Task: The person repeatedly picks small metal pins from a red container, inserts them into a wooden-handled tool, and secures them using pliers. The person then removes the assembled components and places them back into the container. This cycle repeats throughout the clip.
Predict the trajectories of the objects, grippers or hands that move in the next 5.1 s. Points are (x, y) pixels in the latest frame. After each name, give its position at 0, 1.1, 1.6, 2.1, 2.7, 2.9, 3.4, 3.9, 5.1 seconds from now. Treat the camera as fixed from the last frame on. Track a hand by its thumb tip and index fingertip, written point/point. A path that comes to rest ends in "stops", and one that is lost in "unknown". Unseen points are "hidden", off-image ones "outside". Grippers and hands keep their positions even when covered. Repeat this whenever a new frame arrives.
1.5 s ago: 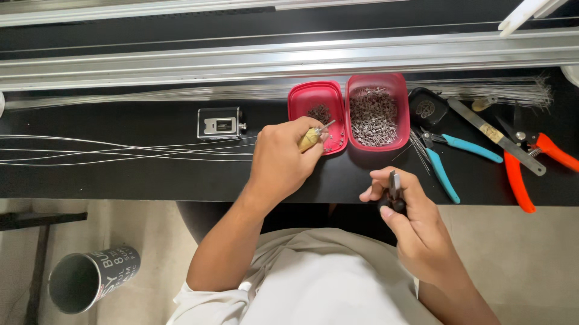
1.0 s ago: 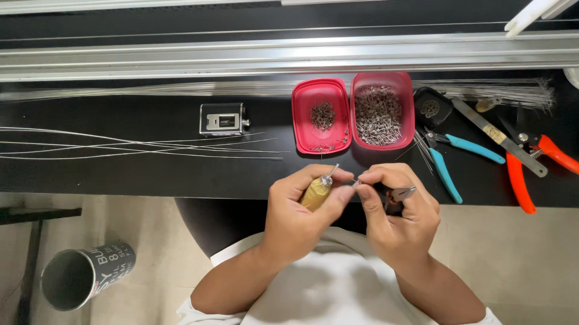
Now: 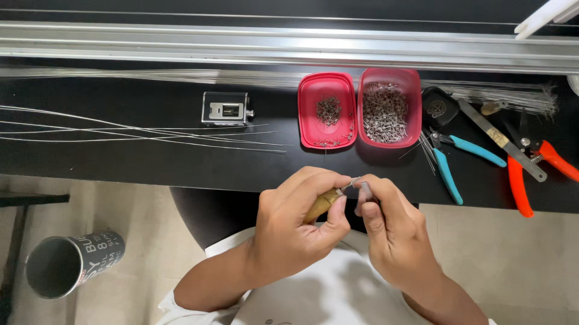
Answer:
wooden-handled tool with metal tip: (323, 203) (321, 203) (323, 202) (331, 168) (348, 134) (343, 129) (351, 129) (345, 177) (341, 202)
black-handled flat-nose pliers: (366, 197) (353, 197) (353, 198) (380, 189) (385, 189) (385, 189) (385, 190) (421, 186) (416, 190)
left hand: (338, 196)/(344, 182) (334, 198)/(344, 189) (340, 200)/(344, 187) (345, 170)/(351, 162) (348, 141)/(340, 140) (345, 136)/(345, 129) (345, 137)/(336, 133) (377, 189)/(372, 193) (366, 202)/(378, 185)
right hand: (372, 206)/(357, 186) (360, 206)/(349, 199) (360, 207)/(349, 204) (387, 199)/(372, 206) (388, 200)/(376, 206) (389, 200)/(376, 206) (386, 200)/(375, 207) (388, 192)/(380, 178) (387, 188)/(389, 182)

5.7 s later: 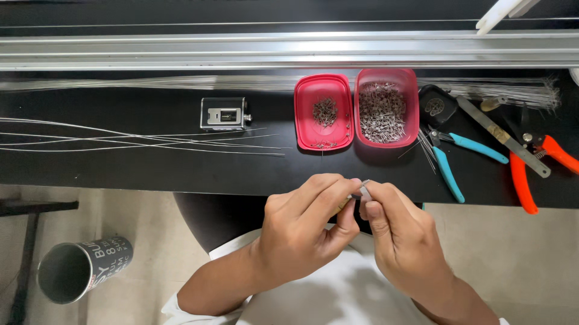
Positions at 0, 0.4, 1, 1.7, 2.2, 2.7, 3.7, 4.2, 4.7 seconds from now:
wooden-handled tool with metal tip: (343, 203) (338, 198) (328, 206) (330, 202) (340, 135) (347, 134) (330, 210) (337, 217) (329, 210)
black-handled flat-nose pliers: (365, 195) (367, 195) (359, 198) (364, 196) (393, 194) (398, 195) (416, 188) (407, 194) (363, 200)
left hand: (345, 197)/(354, 184) (342, 196)/(348, 184) (346, 202)/(356, 192) (349, 202)/(357, 193) (346, 143)/(355, 120) (341, 141)/(336, 144) (358, 210)/(363, 184) (354, 213)/(365, 194) (340, 201)/(347, 189)
right hand: (373, 206)/(362, 193) (372, 206)/(357, 196) (368, 208)/(356, 207) (371, 202)/(360, 214) (395, 203)/(383, 213) (393, 204)/(387, 214) (389, 192)/(385, 187) (376, 199)/(376, 193) (370, 212)/(357, 195)

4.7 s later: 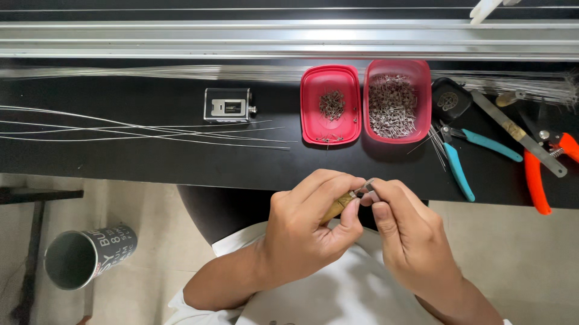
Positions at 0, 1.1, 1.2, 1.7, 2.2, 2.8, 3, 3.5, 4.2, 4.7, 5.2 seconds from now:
wooden-handled tool with metal tip: (337, 206) (343, 206) (342, 205) (341, 203) (338, 184) (350, 176) (352, 180) (357, 188) (363, 193) (365, 190) (371, 137)
black-handled flat-nose pliers: (373, 196) (371, 199) (370, 199) (374, 196) (470, 180) (511, 162) (475, 194) hidden hidden hidden (492, 170)
teal-handled wire cutters: (460, 144) (460, 144) (460, 144) (460, 144) (460, 144) (480, 148) (458, 185) (388, 191) (390, 193) (392, 192) (485, 164)
small metal wire pin: hidden hidden hidden hidden (368, 174) (362, 160) (361, 162) (367, 172) (374, 178) (376, 176) hidden
left hand: (349, 197)/(357, 184) (361, 204)/(368, 192) (360, 204)/(367, 190) (359, 203)/(366, 189) (359, 178)/(365, 172) (354, 178)/(353, 166) (355, 184)/(353, 170) (364, 197)/(356, 180) (372, 201)/(363, 184) (370, 198)/(364, 180) (388, 136)/(402, 87)
right hand: (380, 208)/(366, 190) (379, 208)/(367, 213) (378, 208)/(368, 216) (383, 201)/(374, 217) (457, 198)/(448, 176) (475, 174)/(520, 134) (464, 216)/(458, 161) (392, 206)/(379, 180) (396, 206)/(381, 185) (398, 205)/(377, 186) (482, 176)/(522, 135)

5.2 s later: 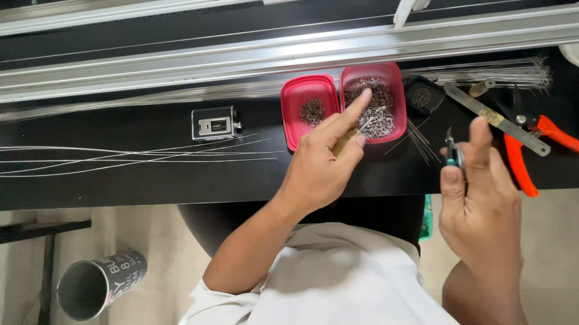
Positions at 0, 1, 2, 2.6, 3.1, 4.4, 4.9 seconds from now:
wooden-handled tool with metal tip: (344, 142) (335, 123) (291, 111) (314, 185) (322, 210) (315, 208) (325, 204)
black-handled flat-nose pliers: (460, 161) (491, 162) (522, 193) (419, 193) (424, 189) (359, 196) (352, 194)
teal-handled wire cutters: (452, 156) (446, 148) (439, 148) stops
small metal wire pin: hidden hidden hidden (360, 177) (373, 188) hidden hidden
left hand: (359, 139)/(366, 91) (336, 131)/(325, 133) (308, 107)/(307, 110) (352, 180)/(352, 181) (346, 205)/(359, 184) (331, 197)/(337, 186) (327, 197)/(336, 187)
right hand: (454, 167)/(482, 125) (447, 150)/(480, 134) (503, 164)/(493, 155) (366, 188)/(366, 179) (383, 193)/(379, 185) (366, 211)/(350, 191) (360, 208)/(346, 193)

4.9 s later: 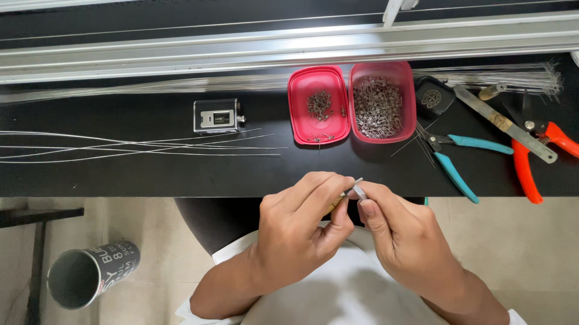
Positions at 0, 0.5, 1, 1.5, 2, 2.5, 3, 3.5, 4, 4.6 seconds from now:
wooden-handled tool with metal tip: (336, 202) (322, 205) (324, 203) (321, 200) (331, 154) (331, 116) (306, 141) (328, 182) (335, 208) (337, 206)
black-handled flat-nose pliers: (360, 193) (356, 194) (357, 194) (358, 192) (397, 183) (399, 186) (400, 181) (414, 192) (428, 191) (407, 188)
left hand: (338, 195)/(348, 185) (337, 197)/(343, 185) (345, 199)/(350, 188) (341, 197)/(347, 185) (347, 154)/(362, 133) (325, 125)/(319, 125) (341, 144)/(339, 143) (366, 191)/(362, 176) (355, 209)/(371, 185) (354, 203)/(366, 189)
right hand: (368, 207)/(354, 191) (364, 206)/(349, 190) (366, 206)/(353, 198) (365, 200)/(350, 198) (405, 187)/(385, 193) (403, 193)/(385, 197) (383, 188)/(380, 190) (376, 200)/(373, 189) (392, 191)/(391, 188) (371, 208)/(388, 159)

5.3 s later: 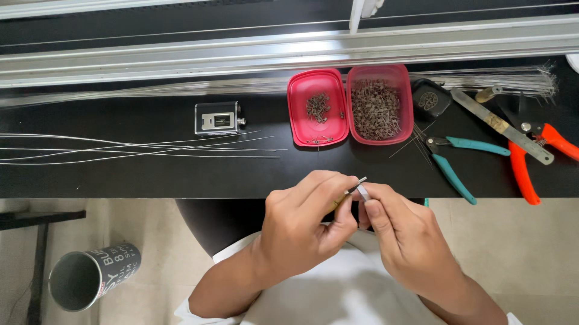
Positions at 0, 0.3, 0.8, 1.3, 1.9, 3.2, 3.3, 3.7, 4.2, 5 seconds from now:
wooden-handled tool with metal tip: (341, 199) (329, 204) (330, 205) (327, 199) (341, 144) (281, 118) (282, 123) (288, 145) (325, 195) (332, 201)
black-handled flat-nose pliers: (364, 194) (358, 198) (359, 197) (362, 192) (406, 183) (380, 158) (380, 148) (372, 148) (400, 169) (360, 192)
left hand: (342, 194)/(350, 182) (342, 199)/(349, 184) (347, 203)/(353, 190) (346, 198)/(352, 191) (352, 148)/(370, 111) (308, 111)/(306, 111) (310, 115)/(308, 114) (323, 139)/(313, 137) (348, 192)/(362, 175) (337, 190)/(345, 179)
right hand: (372, 204)/(355, 195) (366, 209)/(353, 197) (367, 207)/(359, 214) (370, 199)/(357, 210) (415, 186)/(391, 193) (355, 165)/(358, 160) (350, 150)/(351, 140) (335, 144)/(339, 142) (376, 175)/(371, 170) (368, 203)/(356, 185)

